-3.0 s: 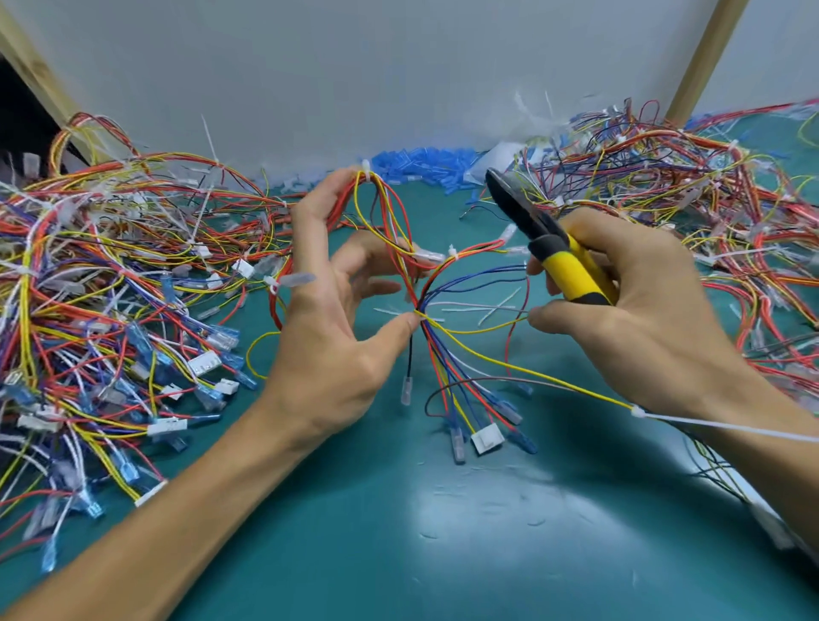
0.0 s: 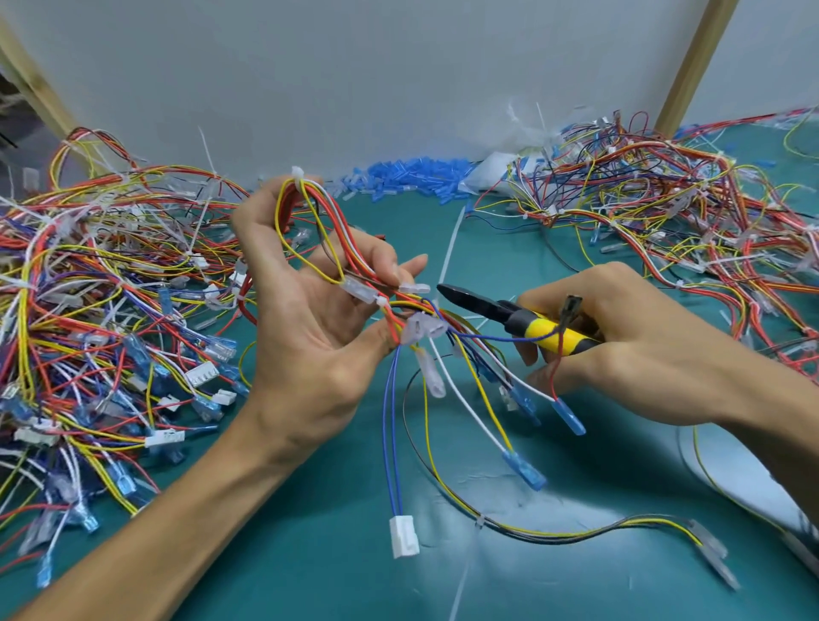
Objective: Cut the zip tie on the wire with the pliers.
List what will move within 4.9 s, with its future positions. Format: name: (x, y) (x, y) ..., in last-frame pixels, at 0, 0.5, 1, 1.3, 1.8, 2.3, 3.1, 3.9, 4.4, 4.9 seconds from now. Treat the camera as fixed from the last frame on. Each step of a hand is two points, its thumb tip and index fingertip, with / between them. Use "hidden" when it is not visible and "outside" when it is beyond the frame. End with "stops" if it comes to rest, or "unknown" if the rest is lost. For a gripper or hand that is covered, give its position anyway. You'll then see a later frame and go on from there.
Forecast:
yellow and black cutting pliers: (527, 323) (526, 323) (520, 325) (523, 308) (516, 314) (512, 320) (517, 316) (505, 335) (510, 339) (504, 345)
multicolored wire harness: hidden hidden (389, 284) (401, 255) (400, 255) (393, 270) (392, 289) (386, 297) (394, 302) (387, 299)
right hand: (529, 382)/(545, 359) (534, 378)/(540, 345) (533, 378)/(549, 352) (523, 360)/(549, 342) (521, 369)/(542, 348) (524, 368)/(545, 345) (544, 350)/(549, 337) (522, 365)/(535, 347) (523, 358)/(521, 338) (542, 374)/(532, 350)

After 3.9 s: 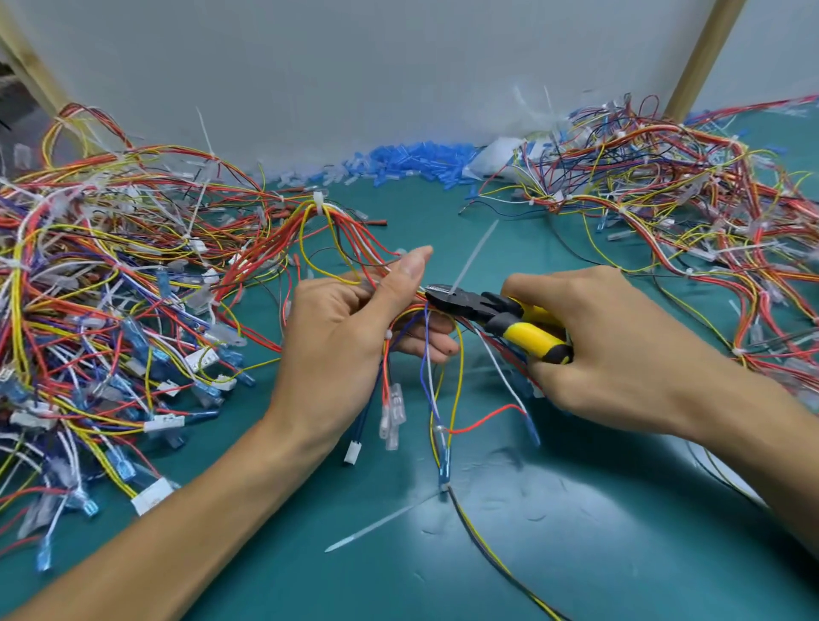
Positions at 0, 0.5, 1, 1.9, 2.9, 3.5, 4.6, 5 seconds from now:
yellow and black cutting pliers: (512, 323) (517, 327) (510, 332) (499, 334) (546, 264) (578, 243) (608, 257) (563, 256)
multicolored wire harness: (390, 282) (398, 288) (392, 284) (370, 276) (370, 260) (377, 256) (439, 227) (434, 273)
left hand: (419, 261)/(446, 281) (427, 275)/(440, 250) (421, 253)/(466, 265) (400, 266)/(431, 262) (353, 238)/(402, 244) (406, 276)/(399, 241) (418, 355)/(473, 303) (480, 366)/(484, 382)
right hand: (529, 353)/(542, 335) (530, 346)/(528, 325) (549, 362)/(539, 338) (523, 362)/(542, 355) (537, 350)/(558, 313) (545, 330)/(562, 304) (562, 258)/(544, 250) (510, 280)/(522, 287)

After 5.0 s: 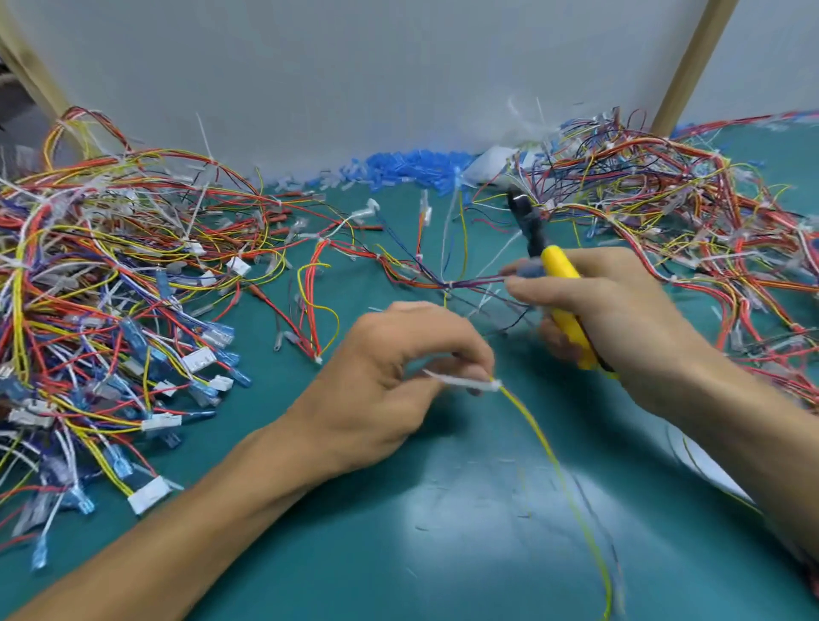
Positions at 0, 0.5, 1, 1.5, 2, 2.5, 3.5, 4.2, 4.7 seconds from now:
yellow and black cutting pliers: (553, 262) (529, 291) (514, 315) (516, 325) (524, 329) (522, 330) (517, 331) (510, 327) (509, 329)
multicolored wire harness: (429, 278) (405, 294) (412, 298) (415, 298) (414, 307) (413, 309) (411, 311) (413, 303) (415, 304)
left hand: (473, 367)/(477, 383) (411, 283)/(419, 313) (412, 285)/(418, 313) (416, 294)/(420, 318) (414, 301)/(417, 324) (412, 299)/(417, 320) (414, 303)/(422, 324) (417, 302)/(429, 318) (417, 298)/(434, 304)
right hand: (502, 285)/(513, 292) (520, 330)/(499, 298) (507, 344)/(499, 334) (528, 355)/(518, 350) (538, 363)/(524, 344) (542, 362)/(521, 352) (537, 363)/(516, 351) (510, 348)/(495, 342) (523, 360)/(533, 352)

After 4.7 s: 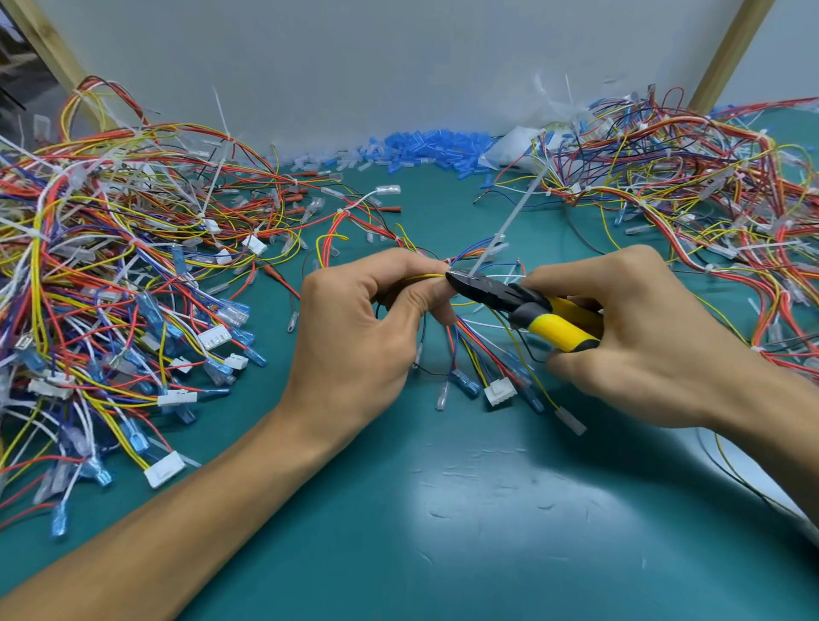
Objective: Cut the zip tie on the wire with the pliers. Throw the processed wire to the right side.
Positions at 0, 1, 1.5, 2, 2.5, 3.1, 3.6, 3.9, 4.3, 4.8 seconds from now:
yellow and black cutting pliers: (534, 314) (583, 241) (563, 260) (573, 258) (656, 217) (528, 323) (566, 285) (567, 283) (630, 272) outside
multicolored wire harness: (435, 286) (435, 283) (418, 270) (493, 147) (557, 156) (502, 170) (503, 177) (514, 164) (502, 185) outside
left hand: (437, 279)/(454, 286) (442, 274)/(451, 295) (365, 231)/(355, 225) (379, 185)/(415, 163) (354, 149)/(379, 156) outside (382, 8)/outside outside (353, 27)/outside outside
right hand: (547, 346)/(557, 339) (573, 311)/(556, 280) (536, 302)/(566, 290) (482, 303)/(544, 281) (636, 194)/(599, 236) (515, 340)/(551, 338) (545, 331)/(573, 323) (535, 325)/(570, 317) (570, 314)/(563, 303) outside

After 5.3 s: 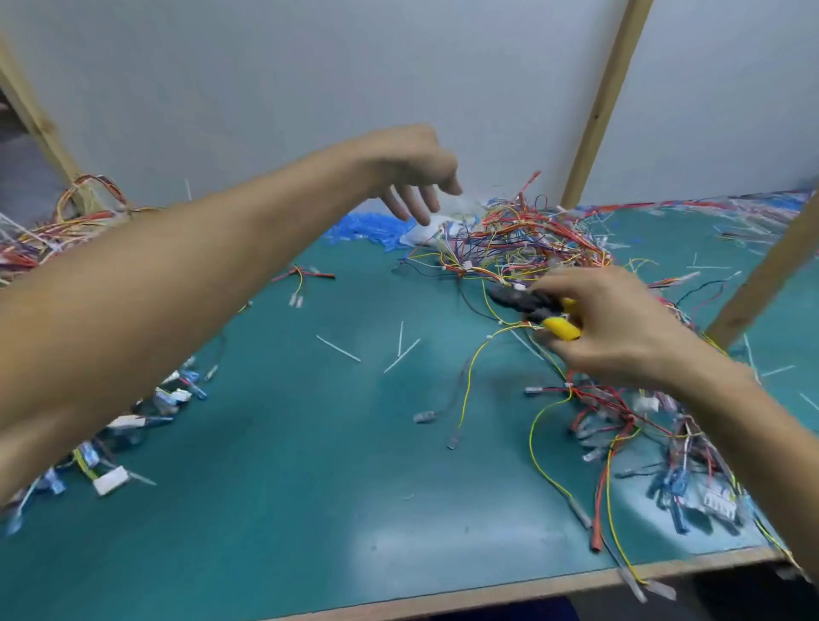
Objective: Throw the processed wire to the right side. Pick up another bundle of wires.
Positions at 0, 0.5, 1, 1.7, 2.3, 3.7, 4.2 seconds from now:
yellow and black cutting pliers: (548, 316) (532, 219) (514, 251) (419, 316) (417, 322) hidden hidden
multicolored wire harness: hidden hidden hidden (82, 267) (78, 172) hidden hidden
left hand: (455, 188)/(439, 198) (384, 357)/(359, 320) (450, 474)/(410, 477) (86, 129)/(105, 130) (126, 47)/(138, 65) unknown
right hand: (544, 335)/(545, 321) (518, 238)/(531, 242) (498, 277)/(523, 262) (409, 339)/(415, 318) (410, 340)/(414, 324) unknown

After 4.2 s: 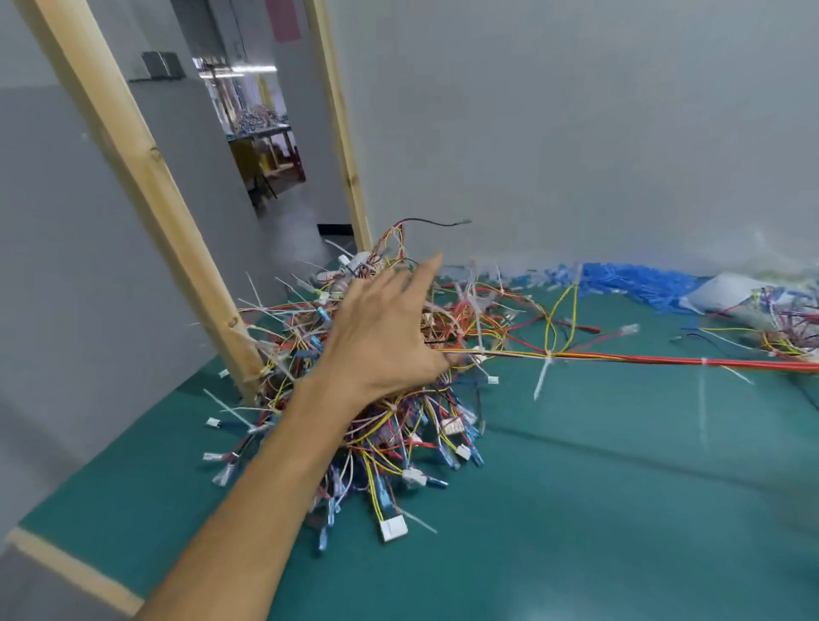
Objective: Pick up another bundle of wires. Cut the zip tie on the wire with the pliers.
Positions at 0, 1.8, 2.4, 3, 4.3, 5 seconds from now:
yellow and black cutting pliers: hidden hidden (600, 306) (717, 176) outside hidden
multicolored wire harness: hidden (655, 397) (667, 416) (711, 340) (701, 349) hidden

